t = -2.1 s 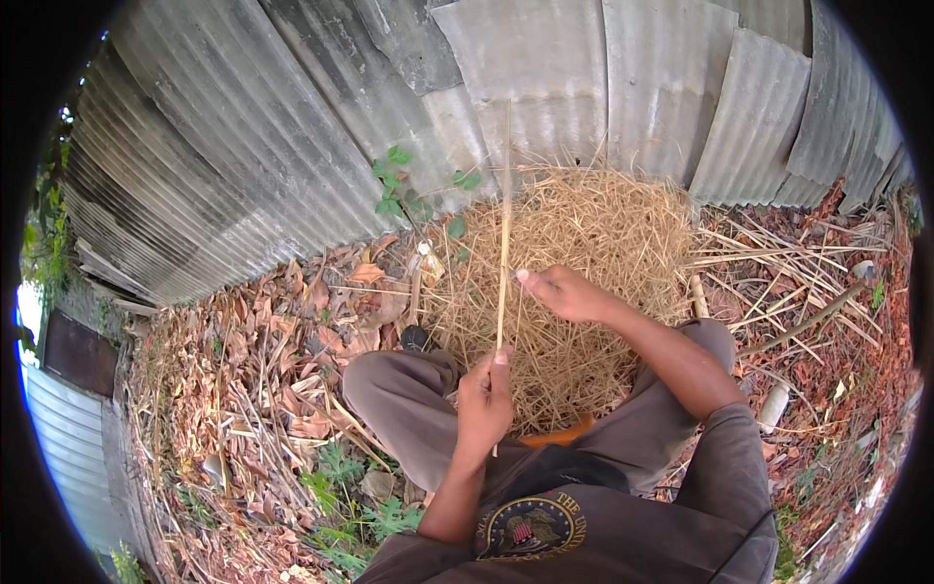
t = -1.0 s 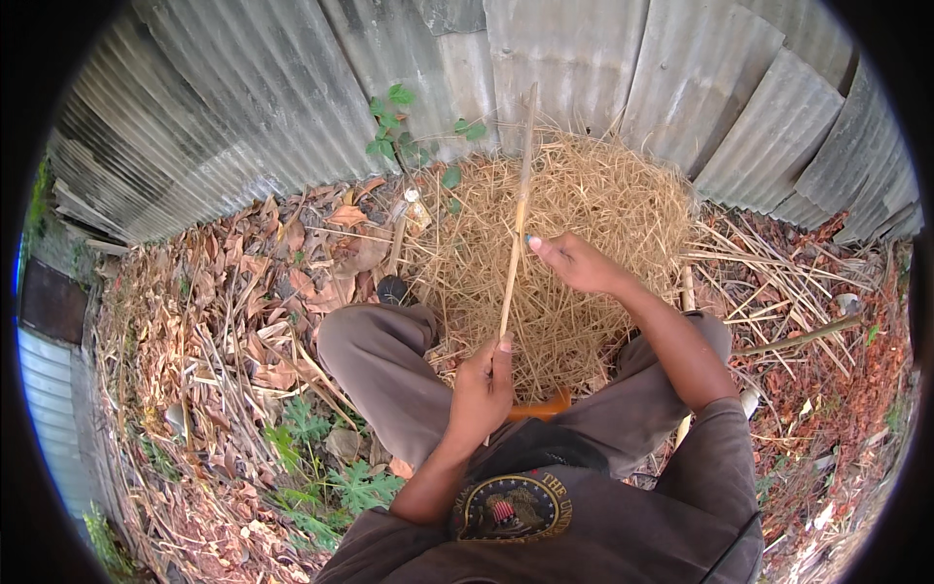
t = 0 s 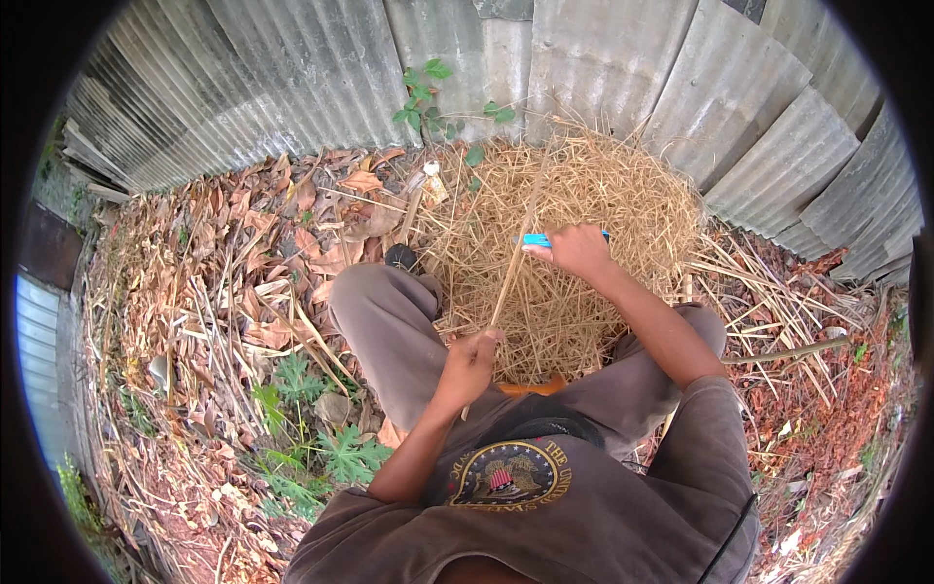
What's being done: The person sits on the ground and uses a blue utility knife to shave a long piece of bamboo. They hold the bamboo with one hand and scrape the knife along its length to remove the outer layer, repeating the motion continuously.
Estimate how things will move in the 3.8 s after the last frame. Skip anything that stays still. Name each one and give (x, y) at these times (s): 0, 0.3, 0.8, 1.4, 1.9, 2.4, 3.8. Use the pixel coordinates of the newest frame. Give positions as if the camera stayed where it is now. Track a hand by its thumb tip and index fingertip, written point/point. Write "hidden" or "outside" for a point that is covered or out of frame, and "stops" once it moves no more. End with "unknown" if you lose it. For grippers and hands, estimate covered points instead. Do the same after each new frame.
long bamboo strip: (512, 269) (506, 269) (509, 267) (510, 255) (513, 260) (519, 257) (579, 193)
blue utility knife: (546, 239) (546, 247) (538, 245) (541, 267) (532, 244) (542, 234) (617, 173)
left hand: (490, 334)/(502, 340) (486, 332)/(498, 339) (492, 336)/(501, 345) (488, 333)/(486, 342) (490, 333)/(490, 342) (491, 333)/(493, 337) (534, 284)/(553, 289)
right hand: (526, 249)/(561, 245) (524, 243)/(554, 271) (524, 252)/(550, 246) (523, 241)/(540, 279) (521, 250)/(544, 247) (533, 239)/(556, 242) (605, 160)/(595, 187)

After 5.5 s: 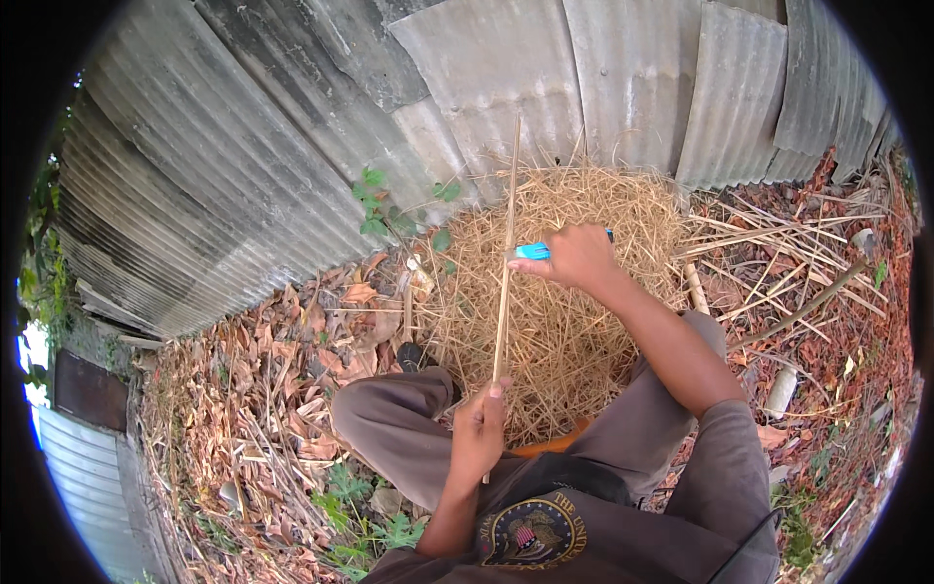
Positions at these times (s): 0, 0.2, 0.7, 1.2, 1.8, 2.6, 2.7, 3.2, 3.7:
long bamboo strip: (505, 292) (513, 290) (488, 303) (525, 305) (524, 310) (540, 307) (543, 307) (498, 321) (462, 282)
blue utility knife: (537, 251) (545, 251) (527, 287) (537, 275) (550, 247) (576, 229) (577, 225) (594, 206) (541, 275)
left hand: (495, 390)/(509, 383) (494, 393)/(504, 388) (439, 411)/(435, 397) (501, 399)/(516, 397) (499, 379)/(522, 387) (527, 411)/(542, 408) (529, 416)/(541, 413) (489, 429)/(508, 439) (469, 345)/(486, 365)
right hand: (515, 273)/(563, 261) (525, 276)/(564, 249) (518, 311)/(559, 286) (514, 277)/(518, 265) (522, 242)/(528, 264) (549, 217)/(549, 248) (558, 213)/(557, 249) (584, 210)/(607, 215) (517, 298)/(547, 278)

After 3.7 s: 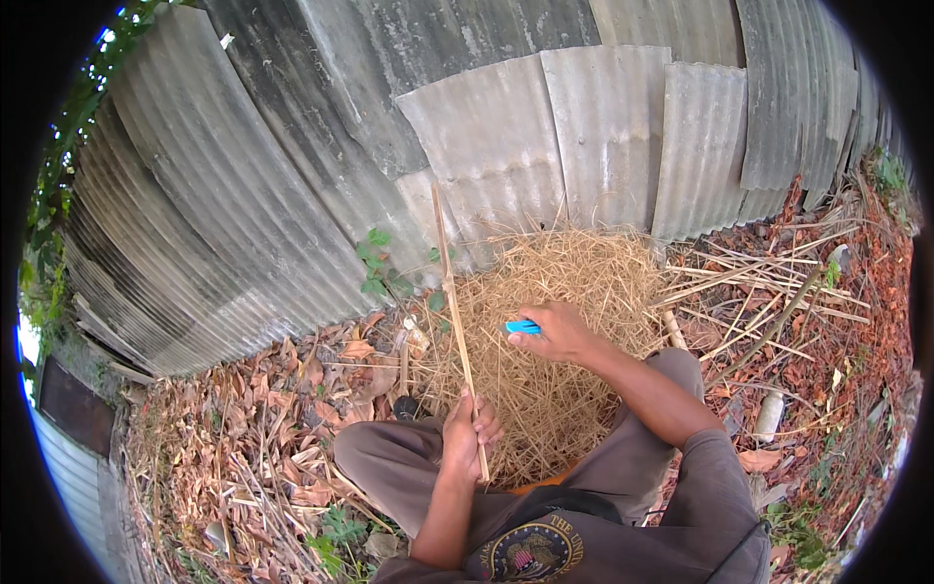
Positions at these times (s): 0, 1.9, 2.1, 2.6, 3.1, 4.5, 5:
long bamboo strip: (458, 333) (480, 319) (475, 317) (493, 327) (489, 333) (500, 349) (494, 349)
blue utility knife: (525, 327) (516, 309) (516, 334) (518, 305) hidden (527, 343) (518, 323)
left hand: (465, 388)/(480, 404) (477, 395)/(493, 418) (471, 384)/(487, 407) (487, 403)/(501, 427) (483, 406)/(494, 431) (501, 431)/(510, 455) (492, 426)/(499, 450)
right hand: (506, 346)/(532, 330) (500, 319)/(528, 313) (501, 351)/(526, 330) (503, 326)/(534, 302) (504, 315)/(534, 340) (520, 328)/(537, 363) (508, 332)/(531, 336)

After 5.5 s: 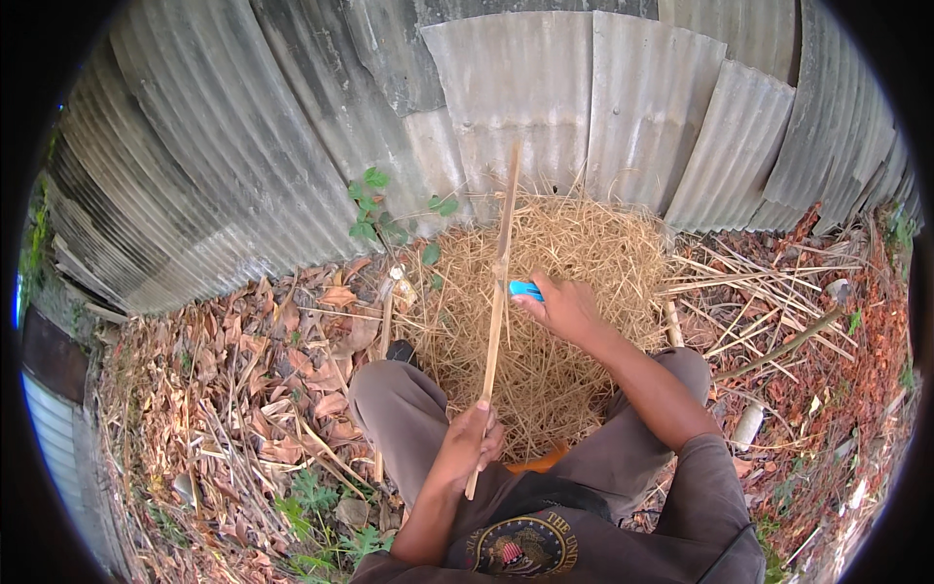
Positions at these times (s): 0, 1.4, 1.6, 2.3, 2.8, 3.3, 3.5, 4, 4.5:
long bamboo strip: (496, 318) (499, 333) (505, 329) (502, 343) (489, 301) (501, 311) (502, 312) (485, 312) (495, 337)
blue utility knife: (527, 289) hidden (536, 292) (530, 322) (525, 348) (528, 324) (530, 303) (535, 278) (540, 258)
left hand: (483, 400)/(489, 428) (490, 404)/(495, 430) (488, 404)/(494, 430) (472, 439)/(472, 458) (494, 382)/(503, 398) (509, 388)/(512, 407) (515, 389)/(518, 406) (495, 396)/(501, 413) (503, 425)/(505, 441)
right hand: (517, 298)/(538, 292) (519, 299)/(531, 311) (529, 297)/(544, 302) (635, 220)/(639, 248) (509, 364)/(539, 350) (516, 345)/(547, 312) (514, 327)/(544, 296) (506, 319)/(536, 336) (559, 252)/(581, 256)

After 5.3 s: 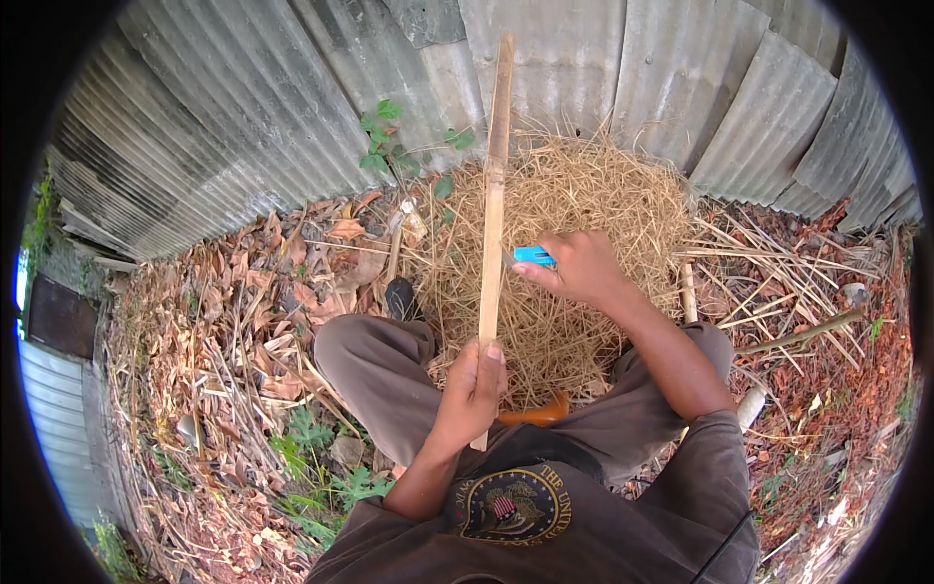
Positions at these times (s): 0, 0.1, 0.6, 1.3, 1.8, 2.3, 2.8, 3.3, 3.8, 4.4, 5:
long bamboo strip: (492, 241) (482, 235) (517, 258) (509, 273) (511, 285) (497, 269) (496, 265) (495, 266) (508, 264) (508, 266) (485, 267)
blue utility knife: (534, 255) (543, 249) (549, 227) (547, 226) (554, 235) (538, 227) (539, 229) (544, 228) (568, 218) (563, 200) (573, 203)
left hand: (494, 346)/(499, 364) (488, 342)/(494, 360) (522, 354)/(524, 368) (508, 369)/(510, 384) (485, 372)/(486, 392) (490, 373)/(493, 389) (487, 380)/(490, 397) (481, 377)/(486, 394) (498, 372)/(503, 392) (505, 365)/(512, 383) (476, 368)/(495, 360)
right hand: (519, 274)/(553, 259) (522, 271)/(557, 258) (531, 245)/(566, 223) (529, 249)/(562, 221) (541, 258)/(566, 229) (522, 238)/(560, 232) (520, 237)/(559, 243) (525, 230)/(557, 239) (534, 213)/(529, 207) (541, 185)/(530, 205) (551, 214)/(584, 220)

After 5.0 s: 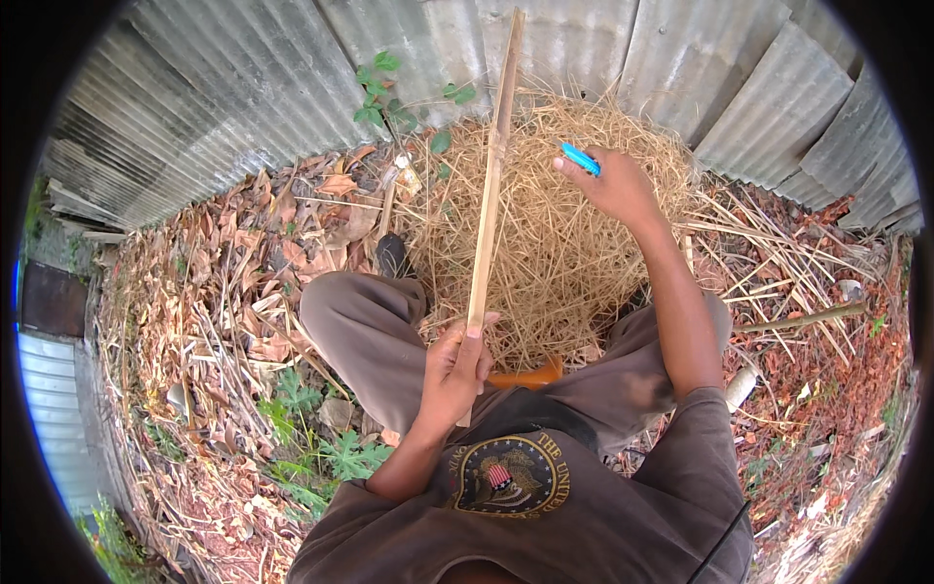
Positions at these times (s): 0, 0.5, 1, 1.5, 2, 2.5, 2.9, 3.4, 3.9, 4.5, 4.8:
long bamboo strip: (487, 219) (488, 211) (509, 231) (486, 235) (492, 232) (499, 226) (484, 252) (469, 214) (487, 204) (505, 237) (492, 219)
blue utility knife: (582, 161) (505, 254) (539, 179) (537, 196) (558, 198) (536, 184) (592, 131) (518, 218) (515, 239) (544, 177) (542, 173)
left hand: (475, 326)/(494, 318) (473, 317)/(491, 300) (494, 334)/(509, 324) (423, 329)/(419, 326) (451, 318)/(466, 327) (465, 335)/(470, 327) (410, 347)/(410, 324) (455, 292)/(479, 310) (466, 279)/(484, 305) (482, 322)/(496, 353) (454, 322)/(440, 326)
right hand: (559, 170)/(592, 179) (483, 281)/(535, 256) (518, 194)/(558, 183) (530, 204)/(571, 183) (537, 194)/(574, 197) (520, 201)/(557, 191) (571, 142)/(617, 147) (495, 230)/(532, 232) (490, 261)/(531, 243) (524, 188)/(563, 182) (536, 201)/(583, 170)

